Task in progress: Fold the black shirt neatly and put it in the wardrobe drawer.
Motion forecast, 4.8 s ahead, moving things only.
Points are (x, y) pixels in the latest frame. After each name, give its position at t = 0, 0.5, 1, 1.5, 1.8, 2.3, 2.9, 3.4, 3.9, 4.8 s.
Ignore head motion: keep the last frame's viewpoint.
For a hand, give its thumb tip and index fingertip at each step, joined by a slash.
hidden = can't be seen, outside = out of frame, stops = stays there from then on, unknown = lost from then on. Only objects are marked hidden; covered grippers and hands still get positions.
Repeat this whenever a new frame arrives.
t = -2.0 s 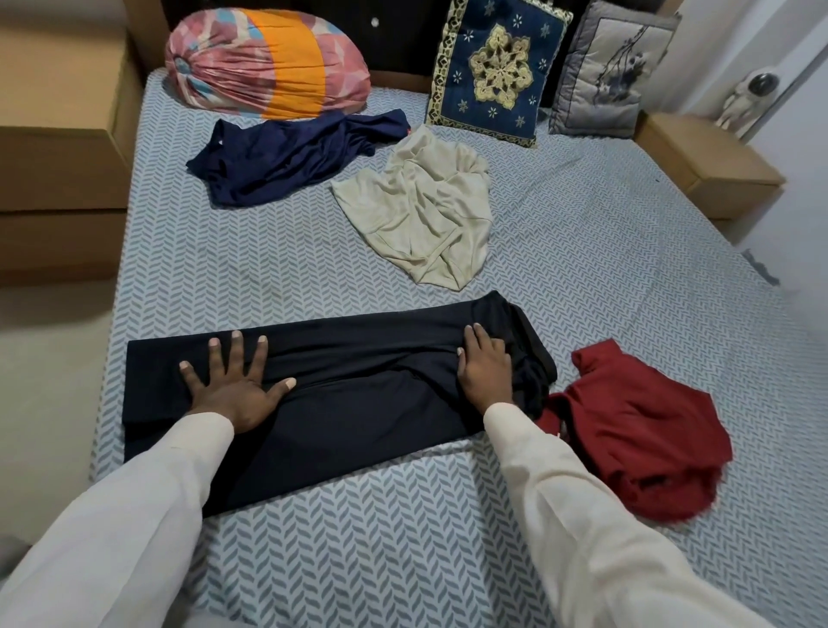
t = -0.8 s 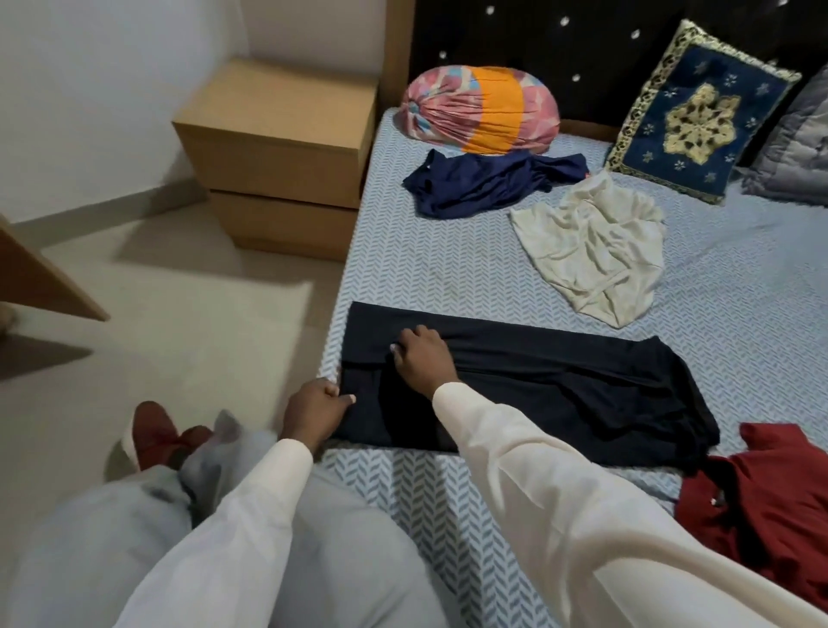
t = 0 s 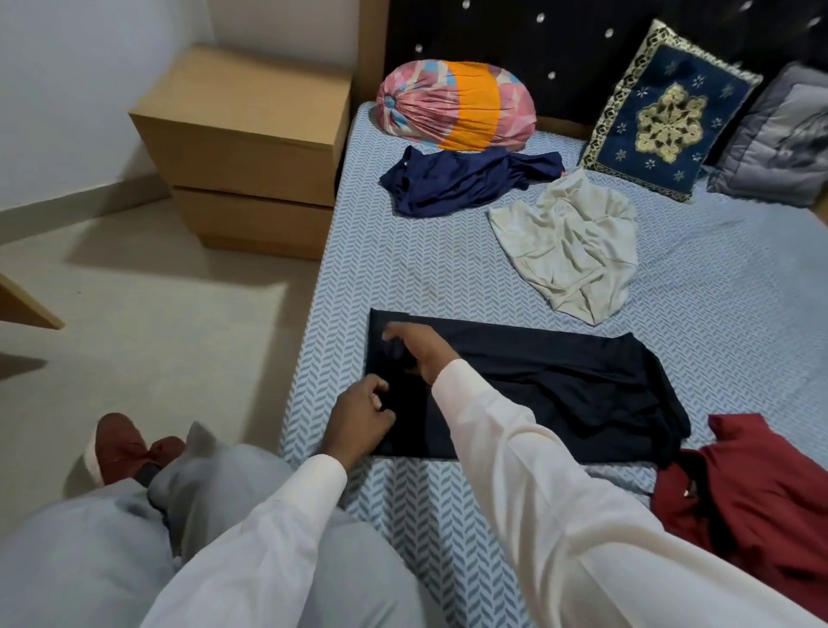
black polo shirt: (533, 386) (536, 387) (517, 388) (454, 380) (453, 390) (501, 396) (497, 397) (401, 404) (389, 398) (500, 473)
left hand: (386, 414)/(389, 393) (381, 401)/(359, 384) (350, 399)/(347, 405) (288, 415)/(292, 394) (384, 411)/(362, 380) (448, 440)/(441, 402) (423, 441)/(434, 408) (333, 401)/(325, 373) (418, 497)/(409, 439) (381, 398)/(394, 372)
right hand: (384, 340)/(386, 341) (404, 341)/(420, 318) (353, 358)/(362, 338) (292, 359)/(293, 333) (435, 376)/(440, 327) (560, 392)/(561, 349) (567, 453)/(574, 401) (498, 389)/(466, 381) (488, 384)/(463, 376) (612, 387)/(593, 375)

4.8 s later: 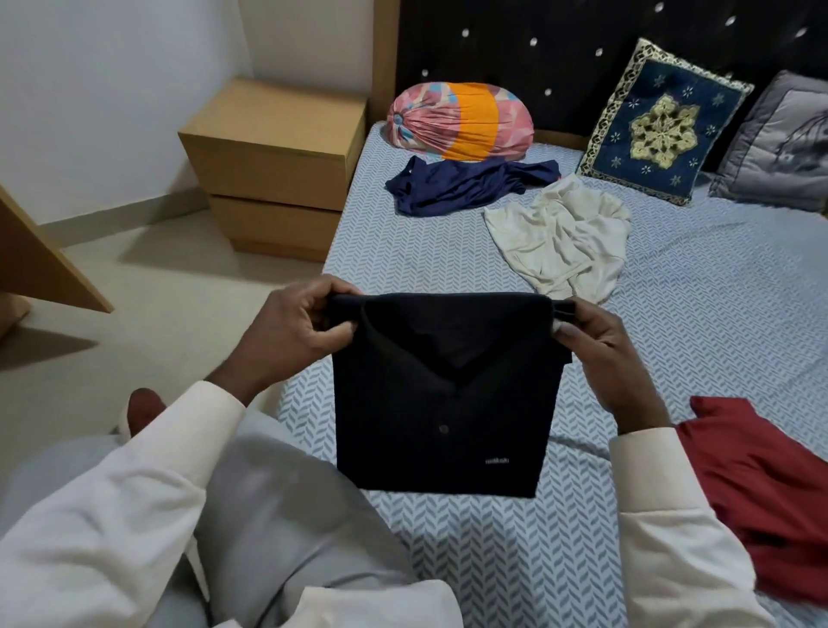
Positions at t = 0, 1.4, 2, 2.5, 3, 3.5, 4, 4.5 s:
black polo shirt: (446, 392) (426, 388) (429, 375) (429, 376) (433, 378) (431, 381) (430, 376) (398, 346)
left hand: (350, 327)/(359, 304) (353, 346)/(354, 348) (380, 312)/(378, 310) (389, 371)/(357, 376) (385, 450)/(366, 435) (386, 369)/(375, 370) (396, 387)/(393, 338) (379, 355)/(386, 299)
right hand: (545, 324)/(532, 316) (493, 349)/(499, 347) (497, 336)/(499, 336) (482, 374)/(505, 385) (461, 449)/(473, 436) (476, 384)/(479, 382) (460, 396)/(473, 345) (453, 367)/(462, 305)

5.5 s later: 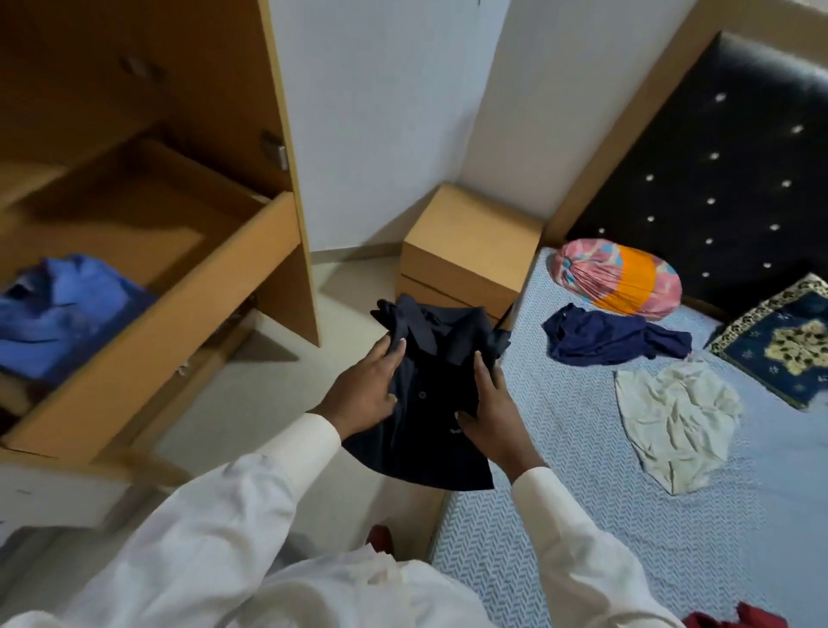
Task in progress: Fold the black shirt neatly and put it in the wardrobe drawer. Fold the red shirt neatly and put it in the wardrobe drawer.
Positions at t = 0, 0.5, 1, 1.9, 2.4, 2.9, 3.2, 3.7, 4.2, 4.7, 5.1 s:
black polo shirt: (433, 395) (252, 267) (66, 226) (51, 297) (63, 311) (33, 313) (33, 313) hidden hidden hidden hidden
red polo shirt: (744, 619) (744, 619) (744, 619) (744, 619) (744, 619) (744, 619) (744, 619) (744, 619) (744, 619) (744, 619) outside
left hand: (394, 392)/(403, 333) (220, 288)/(192, 227) (30, 269)/outside (20, 352)/outside (63, 350)/(52, 358) (93, 283)/(81, 271) (235, 364)/(242, 354) (372, 453)/(374, 448) (440, 447)/(444, 444) (560, 534)/(560, 517) (563, 567)/(577, 552)
right hand: (461, 410)/(479, 346) (300, 281)/(290, 210) (122, 218)/(72, 157) (140, 287)/(105, 260) (156, 292)/(131, 272) (160, 270)/(150, 246) (265, 368)/(261, 357) (391, 448)/(382, 440) (456, 451)/(452, 443) (584, 539)/(586, 534) outside/(654, 622)

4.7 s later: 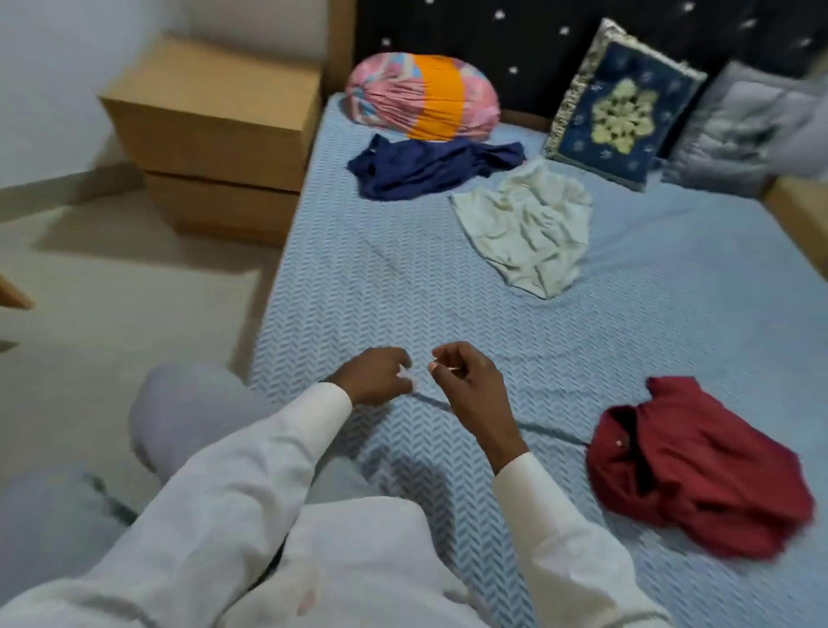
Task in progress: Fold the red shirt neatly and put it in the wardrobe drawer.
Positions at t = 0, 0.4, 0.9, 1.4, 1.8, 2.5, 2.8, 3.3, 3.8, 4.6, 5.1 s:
red polo shirt: (696, 466) (718, 468) (662, 454) (510, 374) (516, 385) (375, 158) (452, 271) (455, 334) (380, 332) (482, 316) (471, 349)
left hand: (410, 384)/(410, 365) (436, 434)/(454, 408) (435, 426)/(437, 389) (412, 320)/(419, 340) (391, 304)/(423, 337) outside (499, 176)/(476, 190) (376, 374)/(377, 355) (289, 310)/(297, 317) (379, 281)/(382, 281) (361, 356)/(348, 353)
right hand: (432, 366)/(434, 358) (563, 462)/(571, 449) (500, 397)/(501, 401) (435, 364)/(447, 318) (443, 359)/(458, 364) (462, 80)/(444, 127) (546, 252)/(553, 248) (453, 362)/(451, 315) (462, 339)/(477, 314) (604, 334)/(600, 333) (541, 361)/(544, 376)

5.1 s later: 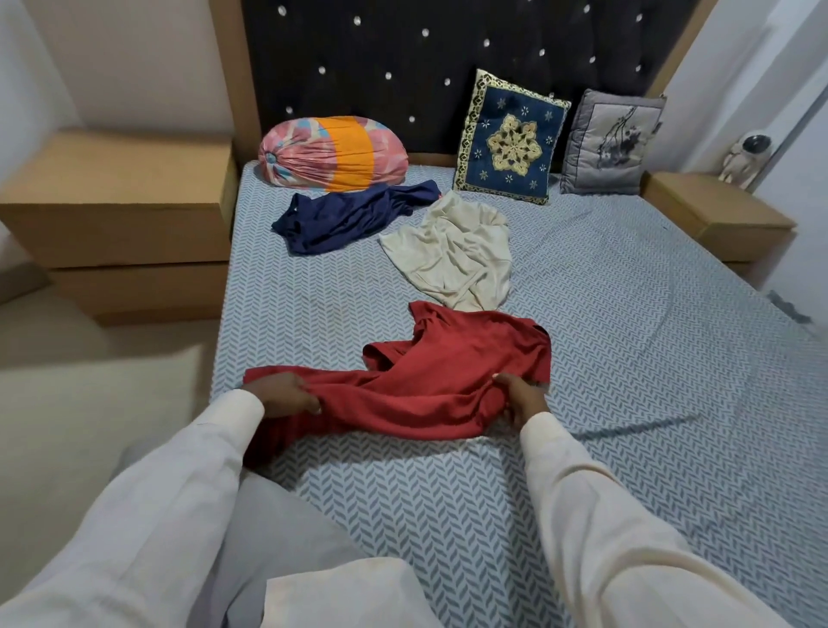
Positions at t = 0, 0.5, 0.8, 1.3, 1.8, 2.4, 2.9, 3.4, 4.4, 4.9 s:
red polo shirt: (420, 382) (374, 330) (372, 337) (385, 333) (373, 347) (389, 281) (385, 282) (378, 313) (389, 317) (364, 323)
left hand: (318, 412)/(305, 413) (272, 284)/(248, 265) (326, 386)/(314, 347) (274, 329)/(274, 335) (319, 371)/(291, 387) (239, 241)/(262, 241) (280, 211)/(296, 222) (288, 380)/(238, 353) (277, 381)/(272, 381) (254, 405)/(238, 377)
right hand: (492, 376)/(499, 389) (468, 286)/(489, 284) (456, 388)/(466, 378) (538, 334)/(568, 340) (430, 379)/(438, 380) (556, 200)/(543, 201) (498, 198)/(490, 193) (484, 364)/(515, 354) (471, 360)/(476, 353) (391, 415)/(404, 380)

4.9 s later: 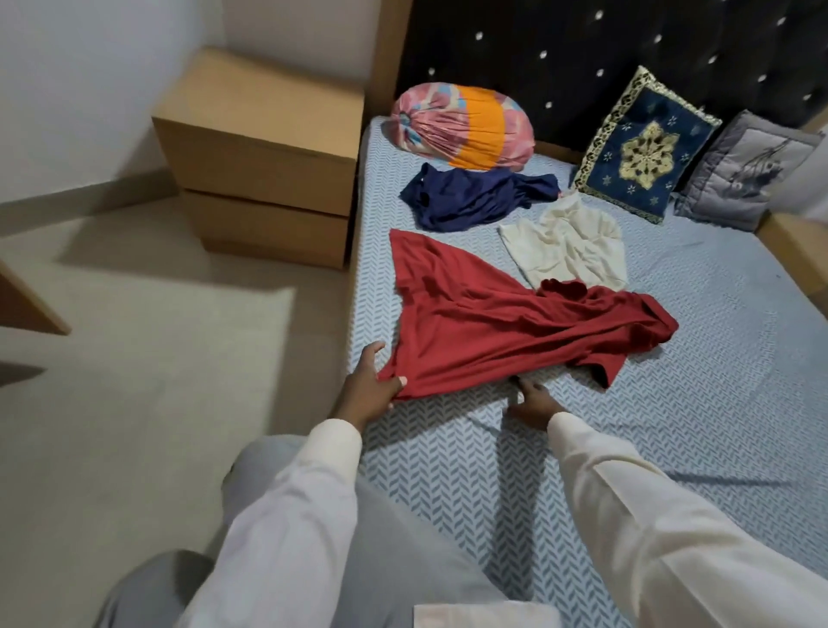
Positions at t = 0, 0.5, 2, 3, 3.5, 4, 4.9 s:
red polo shirt: (505, 321) (529, 337) (550, 368) (543, 366) (542, 366) (538, 366) (546, 360)
left hand: (406, 380)/(388, 348) (400, 403)/(404, 401) (441, 419)/(395, 412) (414, 432)/(391, 398) (428, 431)/(424, 399) (400, 429)/(391, 415) (415, 411)/(421, 402)
right hand: (502, 411)/(514, 379) (509, 369)/(508, 370) (715, 457)/(716, 470) (607, 436)/(604, 428) (605, 439)/(599, 430) (606, 440)/(601, 429) (617, 421)/(629, 412)

